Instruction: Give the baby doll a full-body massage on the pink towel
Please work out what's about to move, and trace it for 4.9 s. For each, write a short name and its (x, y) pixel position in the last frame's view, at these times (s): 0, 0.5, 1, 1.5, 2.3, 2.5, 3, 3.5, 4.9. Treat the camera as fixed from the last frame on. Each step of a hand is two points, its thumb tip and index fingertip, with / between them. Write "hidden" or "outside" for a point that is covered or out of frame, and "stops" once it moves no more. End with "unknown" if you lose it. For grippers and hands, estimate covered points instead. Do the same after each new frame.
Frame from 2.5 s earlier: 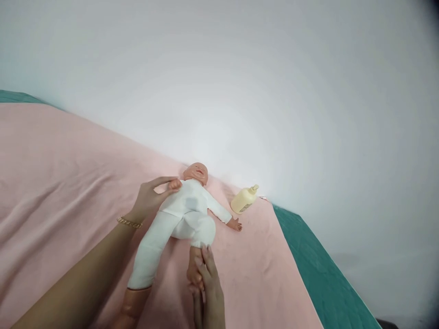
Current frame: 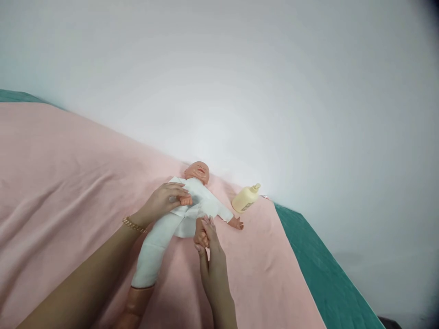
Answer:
left hand: (187, 200)/(190, 197) (149, 171)/(148, 167) (140, 171)/(139, 174) (175, 183)/(173, 176) (177, 184)/(175, 177) (156, 172)/(152, 168) (139, 173)/(137, 172) (178, 186)/(177, 178) (141, 175)/(137, 174)
right hand: (205, 243)/(205, 220) (189, 290)/(185, 266) (177, 312)/(172, 296) (200, 288)/(196, 262) (197, 274)/(192, 253) (189, 300)/(185, 275) (178, 310)/(172, 298) (203, 268)/(201, 246) (179, 314)/(174, 301)

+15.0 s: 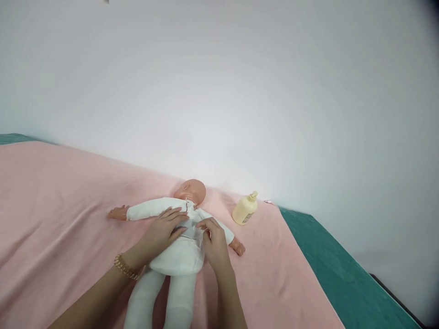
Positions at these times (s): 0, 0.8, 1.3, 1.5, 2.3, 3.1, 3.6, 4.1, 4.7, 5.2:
left hand: (184, 227)/(189, 219) (170, 270)/(173, 272) (172, 255)/(176, 257) (174, 257)/(176, 261) (179, 240)/(175, 247) (186, 219)/(188, 221) (183, 217)/(185, 219) (180, 217)/(186, 211) (180, 217)/(185, 207) (178, 217)/(184, 211)
right hand: (207, 237)/(193, 229) (192, 262)/(174, 268) (188, 251)/(180, 253) (186, 255)/(176, 260) (190, 243)/(183, 248) (192, 216)/(186, 222) (190, 216)/(185, 220) (188, 216)/(185, 212) (185, 218)/(186, 208) (193, 218)/(190, 209)

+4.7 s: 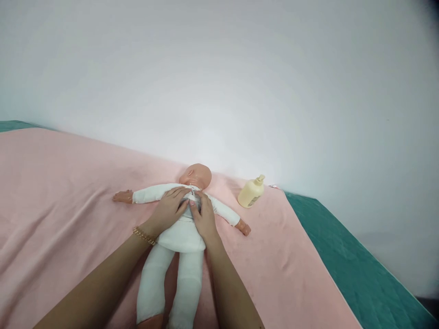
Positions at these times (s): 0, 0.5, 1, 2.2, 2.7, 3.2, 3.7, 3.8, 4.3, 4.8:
right hand: (192, 201)/(193, 192) (200, 201)/(197, 193) (199, 240)/(185, 256) (198, 229)/(186, 234) (199, 224)/(191, 230) (203, 224)/(190, 225) (198, 204)/(195, 204) (196, 203)/(193, 206) (197, 203)/(193, 200) (197, 203)/(194, 198)

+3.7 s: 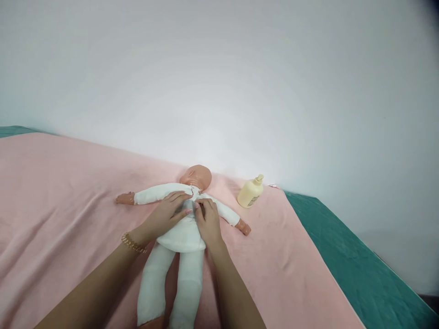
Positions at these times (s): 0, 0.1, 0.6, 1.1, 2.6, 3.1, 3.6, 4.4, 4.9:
left hand: (189, 209)/(193, 199) (191, 210)/(192, 203) (190, 202)/(193, 200) (189, 203)/(193, 199) (180, 223)/(178, 230) (181, 245)/(179, 248) (185, 235)/(181, 239) (188, 216)/(184, 225) (186, 208)/(188, 213)
right hand: (197, 205)/(194, 204) (196, 204)/(192, 207) (196, 203)/(192, 201) (196, 204)/(193, 198) (196, 225)/(187, 231) (191, 241)/(189, 251) (191, 233)/(187, 241) (195, 221)/(185, 225) (199, 209)/(191, 210)

